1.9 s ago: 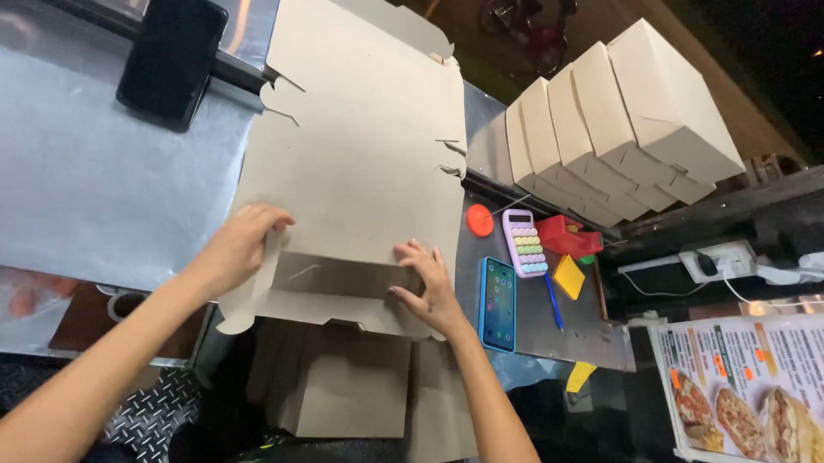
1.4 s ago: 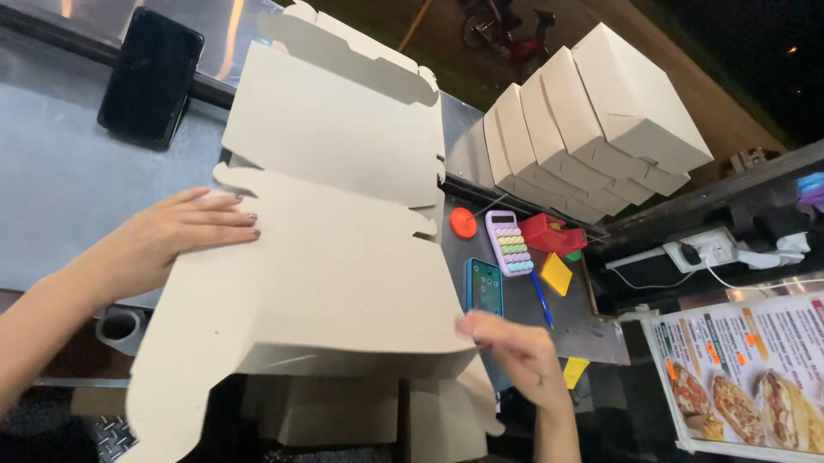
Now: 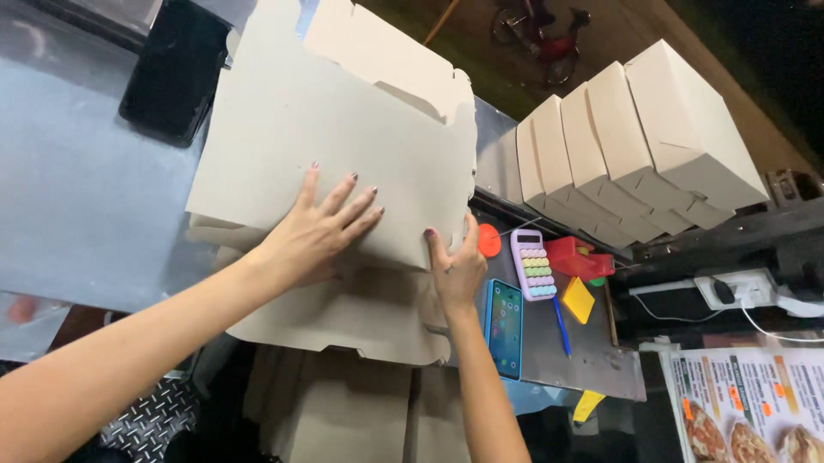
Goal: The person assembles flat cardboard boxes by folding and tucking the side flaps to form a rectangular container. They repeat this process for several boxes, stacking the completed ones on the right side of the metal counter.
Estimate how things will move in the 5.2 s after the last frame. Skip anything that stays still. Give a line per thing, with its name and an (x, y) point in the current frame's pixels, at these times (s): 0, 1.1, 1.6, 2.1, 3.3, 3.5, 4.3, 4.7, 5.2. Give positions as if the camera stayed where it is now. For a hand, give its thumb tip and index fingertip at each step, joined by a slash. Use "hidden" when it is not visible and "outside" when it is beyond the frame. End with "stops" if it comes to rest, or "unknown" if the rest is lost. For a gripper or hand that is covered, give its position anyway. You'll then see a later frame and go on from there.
beige cardboard box blank, folded into a box: (341, 174) (331, 207) (331, 211) (331, 211) (366, 209) (384, 224) (384, 253) (387, 254) (398, 246)
left hand: (326, 274)/(377, 213) (299, 334)/(284, 262) outside outside (283, 212)/(286, 192) (273, 219)/(267, 189) (326, 244)/(326, 275) (334, 174)/(316, 222) (295, 277)/(304, 234)
right hand: (430, 229)/(469, 212) (382, 329)/(409, 293) outside outside (468, 243)/(486, 225) (519, 257)/(502, 249) (451, 263)/(483, 235) (464, 258)/(485, 250) (529, 266)/(511, 256)

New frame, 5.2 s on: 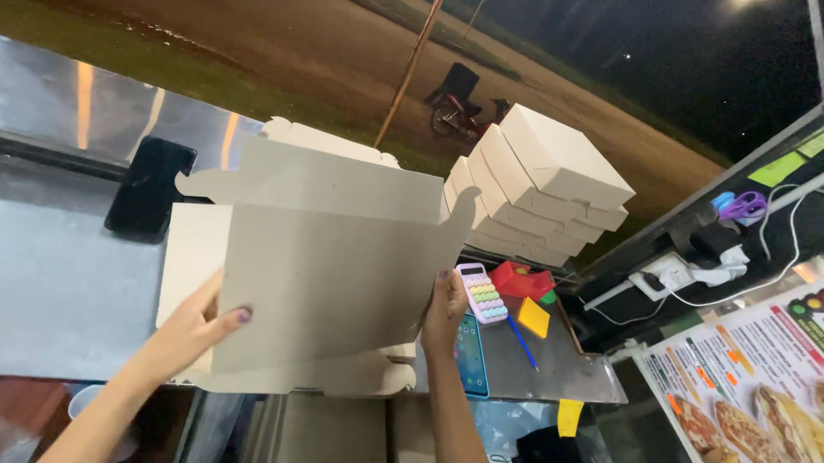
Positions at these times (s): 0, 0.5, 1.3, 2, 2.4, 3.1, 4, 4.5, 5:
beige cardboard box blank, folded into a box: (328, 270) (315, 287) (315, 283) (289, 233) (290, 155) (307, 159) (346, 237) (303, 301) (308, 301)
left hand: (250, 310)/(258, 282) (276, 286)/(270, 285) (274, 270)/(227, 228) (180, 210)/(107, 184) (164, 142)/(41, 94) (230, 147)/(230, 166) unknown
right hand: (442, 272)/(430, 270) (400, 272)/(438, 232) (393, 248)/(397, 254) (390, 278)/(389, 267) (430, 223)/(435, 217) (445, 167)/(484, 150) (510, 159)/(522, 157) (420, 244)/(442, 213) (465, 244)/(430, 242)

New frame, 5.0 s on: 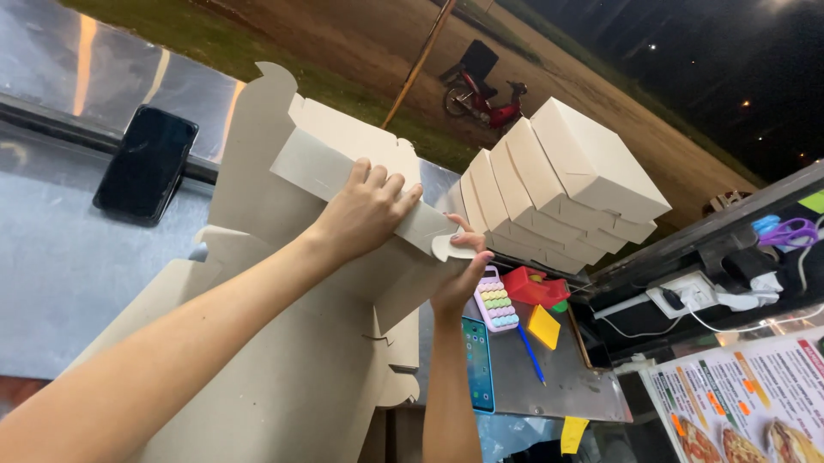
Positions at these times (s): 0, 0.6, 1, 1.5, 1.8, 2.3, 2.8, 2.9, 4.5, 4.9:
beige cardboard box blank, folded into a box: (315, 309) (327, 294) (306, 281) (306, 291) (294, 303) (284, 305) (277, 310) (294, 314) (317, 295) (316, 298)
left hand: (398, 205)/(416, 188) (389, 223)/(405, 199) (269, 182)/(260, 138) (292, 183)/(283, 156) (264, 185)/(297, 159) (221, 178)/(237, 162) (234, 186)/(273, 161) (277, 239)/(294, 208) (207, 241)/(207, 63) (251, 232)/(271, 199)
right hand: (493, 257)/(453, 250) (461, 256)/(456, 220) (490, 242)/(466, 217) (392, 245)/(398, 197) (314, 227)/(316, 158) (301, 227)/(308, 179) (339, 234)/(346, 194) (345, 236)/(344, 198) (450, 240)/(450, 234) (424, 260)/(404, 239)

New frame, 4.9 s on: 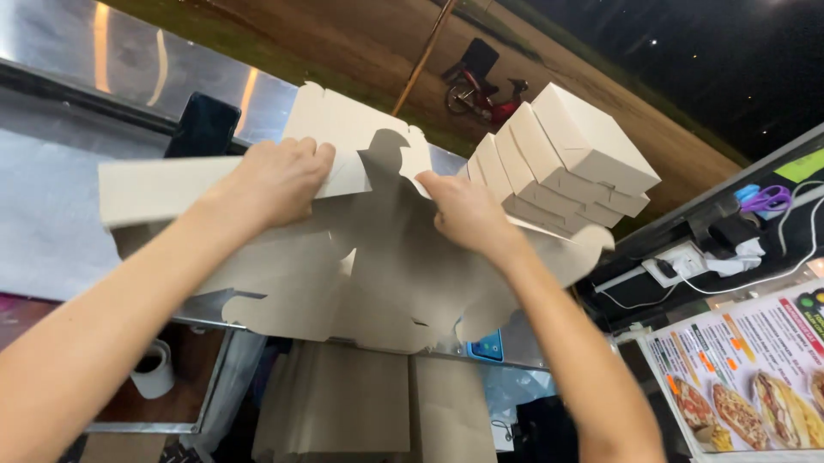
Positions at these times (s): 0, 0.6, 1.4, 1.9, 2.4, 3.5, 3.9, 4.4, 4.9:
beige cardboard box blank, folded into a box: (354, 244) (350, 246) (354, 235) (351, 234) (360, 239) (322, 211) (316, 217) (305, 203) (308, 210)
left hand: (299, 189)/(315, 161) (302, 178)/(334, 142) (306, 160)/(330, 127) (286, 143)/(293, 120) (307, 139)/(305, 118) (467, 214)/(490, 198) (464, 219)/(482, 206) (471, 220)/(483, 206) (458, 219)/(497, 202)
right hand: (445, 211)/(428, 193) (408, 185)/(421, 188) (417, 197)/(393, 162) (402, 203)/(372, 167) (403, 201)/(396, 156) (520, 270)/(495, 246) (499, 255)/(488, 240) (488, 249)/(485, 221) (472, 229)/(471, 226)

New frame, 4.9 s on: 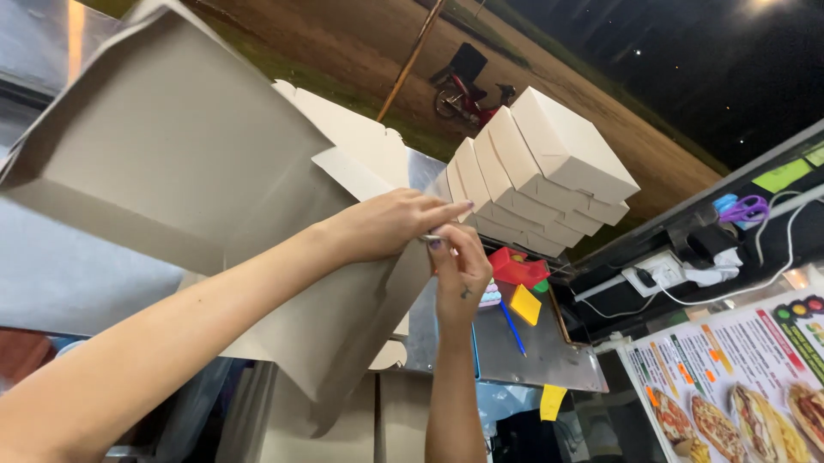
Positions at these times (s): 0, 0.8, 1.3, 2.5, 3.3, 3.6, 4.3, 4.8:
beige cardboard box blank, folded into a box: (251, 219) (322, 218) (375, 218) (332, 282) (329, 278) (338, 275) (339, 279) (342, 282)
right hand: (432, 241)/(433, 237) (508, 326)/(482, 236) (466, 125)/(470, 123) (268, 210)/(261, 161) (278, 214)/(265, 180) (281, 217)/(269, 183) (261, 214)/(262, 178) (437, 285)/(470, 253)

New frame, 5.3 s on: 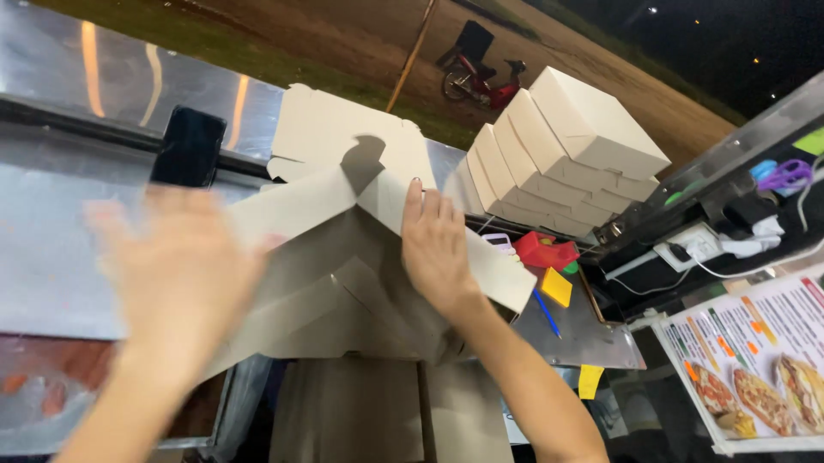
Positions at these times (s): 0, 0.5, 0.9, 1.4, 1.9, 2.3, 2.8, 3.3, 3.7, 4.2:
beige cardboard box blank, folded into a box: (354, 264) (357, 282) (362, 283) (370, 271) (354, 231) (346, 260) (341, 265) (348, 252) (348, 253) (356, 245)
left hand: (275, 235)/(192, 191) (382, 234)/(400, 206) (397, 226)/(407, 206) (400, 368)/(417, 354) (274, 165)/(268, 177) (248, 224)/(283, 193) (272, 286)/(268, 286) (276, 286)/(276, 276) (287, 290)/(269, 280) (302, 251)/(274, 272)
right hand: (420, 220)/(418, 181) (434, 246)/(443, 205) (428, 236)/(439, 211) (469, 195)/(466, 201) (400, 237)/(411, 221) (426, 243)/(420, 221) (429, 305)/(426, 303) (415, 295)/(406, 294) (405, 290)/(401, 297) (424, 279)/(428, 273)

